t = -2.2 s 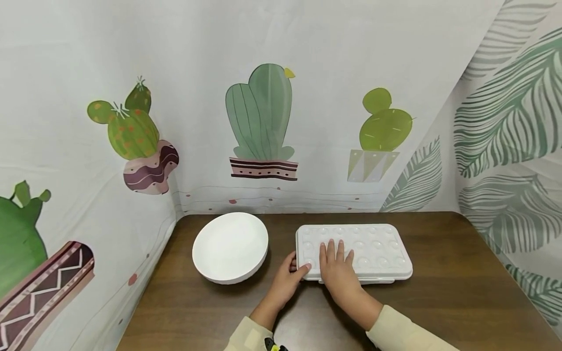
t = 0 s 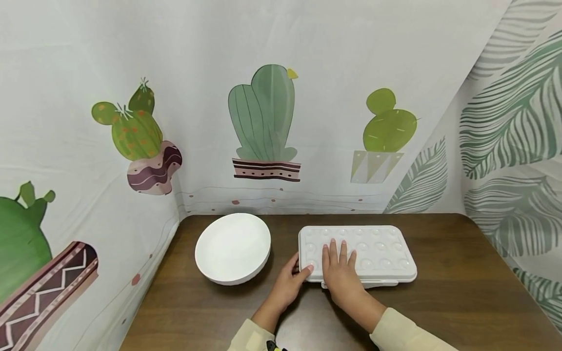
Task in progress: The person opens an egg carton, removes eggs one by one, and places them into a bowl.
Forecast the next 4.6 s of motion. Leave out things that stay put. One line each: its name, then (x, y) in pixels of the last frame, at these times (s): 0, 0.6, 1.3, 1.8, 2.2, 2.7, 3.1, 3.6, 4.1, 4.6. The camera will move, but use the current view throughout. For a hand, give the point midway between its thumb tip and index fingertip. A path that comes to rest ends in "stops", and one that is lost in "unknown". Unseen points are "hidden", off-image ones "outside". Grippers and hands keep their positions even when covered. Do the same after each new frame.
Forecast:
right hand: (322, 262) (322, 263) (322, 264) (324, 265) (326, 268) (336, 269) (342, 268) (350, 267) (356, 266) (359, 262)

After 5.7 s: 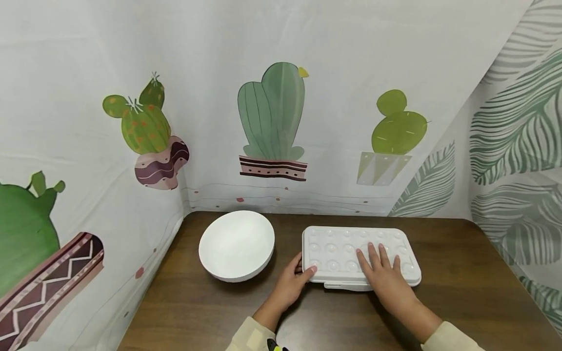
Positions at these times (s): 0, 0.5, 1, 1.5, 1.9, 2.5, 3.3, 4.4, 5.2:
right hand: (364, 263) (364, 262) (363, 263) (362, 264) (362, 266) (364, 269) (373, 264) (398, 252) (409, 234)

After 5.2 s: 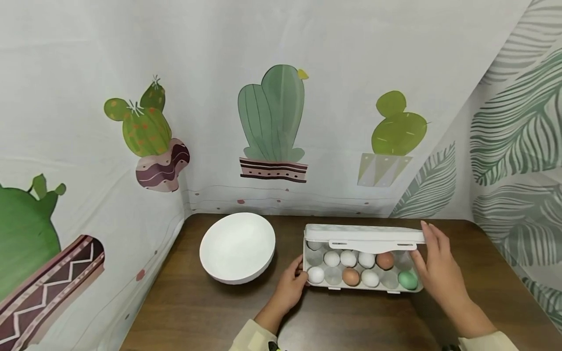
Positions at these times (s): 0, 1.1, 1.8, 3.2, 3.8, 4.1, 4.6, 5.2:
white plastic egg carton: (364, 254) (363, 251) (362, 249) (361, 243) stops
right hand: (410, 235) (417, 213) (417, 212) (399, 230) stops

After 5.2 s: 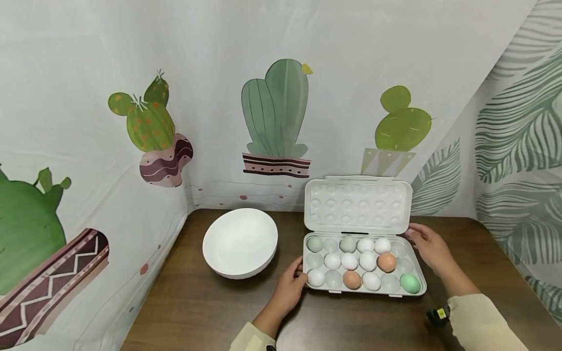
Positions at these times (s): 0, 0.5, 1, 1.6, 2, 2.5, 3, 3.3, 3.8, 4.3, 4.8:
bright green egg: (410, 283) (410, 283) (410, 283) (410, 283) (410, 282) (409, 283) (409, 283) (409, 283) (409, 281) (404, 274) (391, 266)
right hand: (401, 226) (402, 230) (398, 244) (394, 271) (393, 280) (394, 282) (393, 282) (394, 282) (394, 277) (390, 270) (379, 261)

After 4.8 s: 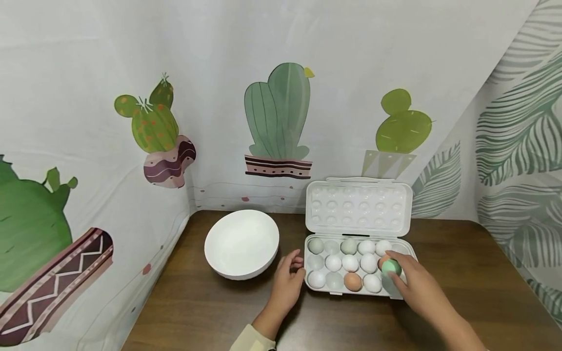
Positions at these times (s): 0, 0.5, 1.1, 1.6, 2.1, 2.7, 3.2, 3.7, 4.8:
bright green egg: (392, 268) (371, 257) (346, 250) (330, 251) (325, 253) (323, 256) (321, 257) (301, 245) (262, 235)
left hand: (295, 258) (297, 254) (307, 248) (313, 250) (315, 253) (316, 255) (316, 255) (297, 244) (258, 233)
right hand: (380, 262) (363, 252) (339, 245) (325, 245) (321, 249) (319, 253) (318, 253) (316, 256) (308, 269)

